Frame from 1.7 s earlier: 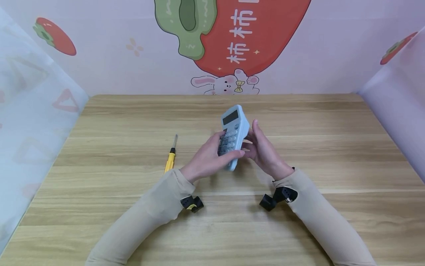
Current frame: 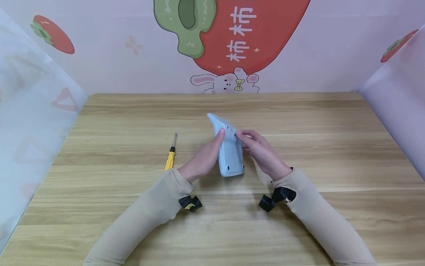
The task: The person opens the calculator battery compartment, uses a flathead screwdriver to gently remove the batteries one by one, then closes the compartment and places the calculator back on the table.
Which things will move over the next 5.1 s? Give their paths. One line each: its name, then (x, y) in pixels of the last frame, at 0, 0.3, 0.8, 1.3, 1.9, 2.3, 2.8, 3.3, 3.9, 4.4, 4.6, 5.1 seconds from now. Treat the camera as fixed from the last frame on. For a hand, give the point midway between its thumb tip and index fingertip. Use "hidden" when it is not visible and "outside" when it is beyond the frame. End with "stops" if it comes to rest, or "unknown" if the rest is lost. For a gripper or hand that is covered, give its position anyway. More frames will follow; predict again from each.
small light blue battery cover: hidden (231, 131) (233, 131) (234, 131) (230, 131) (228, 132) (227, 133) (225, 135) stops
left hand: (228, 133) (224, 131) (224, 131) (220, 132) (211, 133) (208, 133) (207, 135) (206, 137) (207, 139) stops
right hand: (238, 133) (239, 133) (243, 130) (247, 128) (248, 127) (248, 128) (247, 131) (246, 134) (246, 136) stops

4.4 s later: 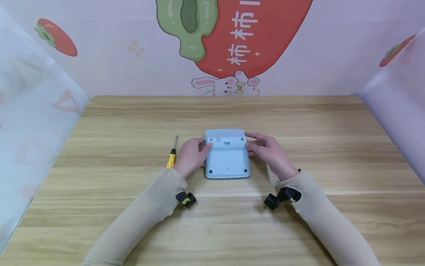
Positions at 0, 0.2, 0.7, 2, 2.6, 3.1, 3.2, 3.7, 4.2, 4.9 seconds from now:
left hand: (209, 143) (210, 143) (209, 143) (210, 147) (215, 144) (221, 147) stops
right hand: (247, 139) (247, 140) (246, 141) (246, 142) (246, 141) (242, 142) (242, 142) (237, 143) (231, 143) (226, 143)

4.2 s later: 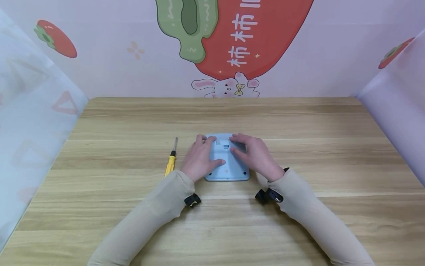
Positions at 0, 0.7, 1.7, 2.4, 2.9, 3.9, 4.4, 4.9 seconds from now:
small light blue battery cover: (226, 143) (224, 142) (224, 143) (224, 139) (224, 137) (225, 137) (230, 137) (237, 137)
right hand: (231, 145) (226, 145) (224, 145) (225, 140) (225, 137) (226, 138) (232, 138) (240, 137)

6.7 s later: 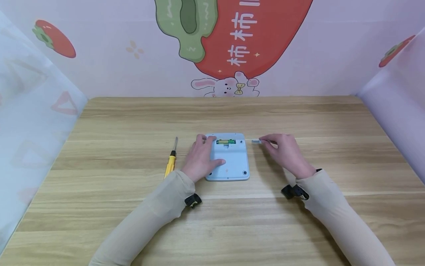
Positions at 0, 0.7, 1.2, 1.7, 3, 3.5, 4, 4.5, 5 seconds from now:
right hand: (263, 141) (264, 144) (263, 147) (262, 150) (258, 147) (247, 144) (243, 146) (239, 150) (239, 152)

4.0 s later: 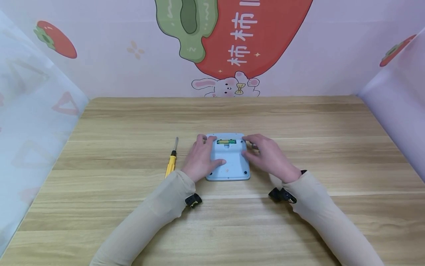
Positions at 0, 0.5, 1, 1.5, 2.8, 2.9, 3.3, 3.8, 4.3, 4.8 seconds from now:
yellow-handled screwdriver: (173, 160) (173, 160) (173, 160) (173, 160) (173, 160) (174, 157) (174, 158) (174, 155) (176, 151) (186, 145)
left hand: (220, 149) (221, 149) (221, 149) (217, 149) (174, 153) (174, 155) (173, 157) (171, 157) (175, 151) (188, 144)

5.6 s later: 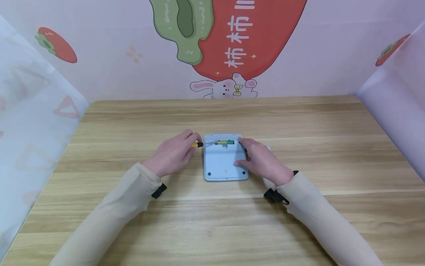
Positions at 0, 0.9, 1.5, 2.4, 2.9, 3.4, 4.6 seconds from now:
yellow-handled screwdriver: (195, 146) (203, 142) (208, 140) (206, 137) (195, 138) (193, 140) hidden
left hand: (198, 146) (202, 144) (204, 142) (203, 140) (198, 142) (197, 144) (210, 139)

